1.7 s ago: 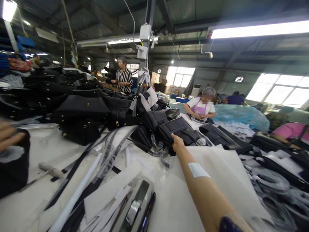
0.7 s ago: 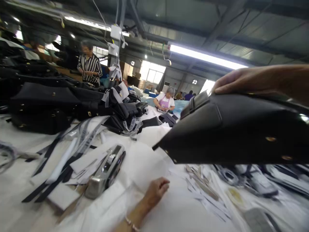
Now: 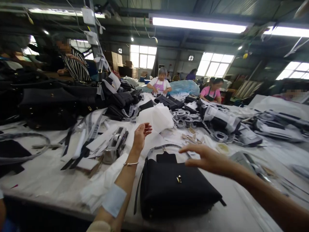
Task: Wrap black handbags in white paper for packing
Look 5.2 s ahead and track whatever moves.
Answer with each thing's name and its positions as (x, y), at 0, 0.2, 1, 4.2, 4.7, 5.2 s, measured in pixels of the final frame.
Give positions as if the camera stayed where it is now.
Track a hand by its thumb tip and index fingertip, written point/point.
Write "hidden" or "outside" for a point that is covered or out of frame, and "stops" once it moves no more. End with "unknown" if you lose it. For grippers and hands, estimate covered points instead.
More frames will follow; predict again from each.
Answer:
black handbag with gold clasp: (176, 187) (171, 185) (182, 183) hidden hidden (184, 183)
left hand: (145, 124)/(150, 125) (163, 137)/(166, 137) (171, 193)/(178, 186) unknown
right hand: (185, 166)/(178, 156) (201, 208)/(187, 184) (189, 185)/(183, 183) unknown

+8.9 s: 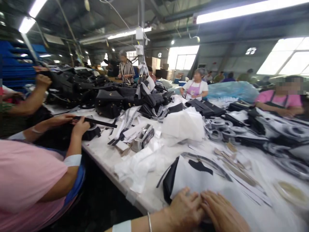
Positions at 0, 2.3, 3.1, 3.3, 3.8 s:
black handbag with gold clasp: (198, 190) (206, 200) (197, 185) (197, 186) (198, 192)
white wrapping paper sheet: (203, 187) (210, 194) (198, 187) (197, 187) (199, 195)
left hand: (204, 217)/(205, 209) (198, 192)/(197, 192) (195, 183)/(196, 175) (192, 177)/(194, 175) (195, 176)/(192, 176)

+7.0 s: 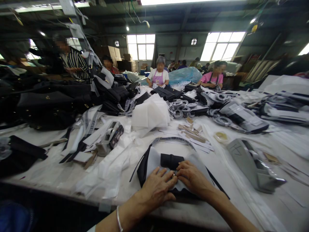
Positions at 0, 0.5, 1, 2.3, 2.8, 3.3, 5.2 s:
left hand: (176, 199)/(178, 178) (173, 196)/(176, 180) (173, 186)/(177, 179) (175, 188)/(177, 176) unknown
right hand: (178, 176)/(176, 178) (174, 174)/(170, 177) (175, 173)/(172, 175) (187, 202)/(174, 176) (195, 143)/(194, 138) (207, 149)/(205, 144) outside/(277, 228)

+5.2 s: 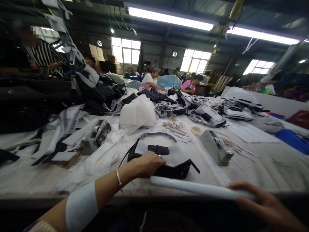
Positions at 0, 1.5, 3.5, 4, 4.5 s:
left hand: (155, 165)/(163, 167) (160, 171)/(166, 163) unknown
right hand: (228, 184)/(228, 182) (174, 167)/(165, 162) (194, 133)/(196, 136) (193, 130)/(192, 130) (196, 140)/(198, 142)

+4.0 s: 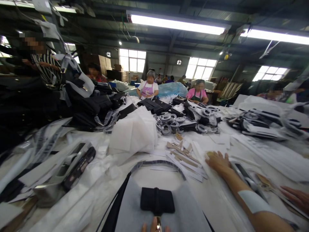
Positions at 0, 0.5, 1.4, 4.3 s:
right hand: (210, 159)/(208, 156) (217, 178)/(221, 182) outside (152, 132)/(152, 138)

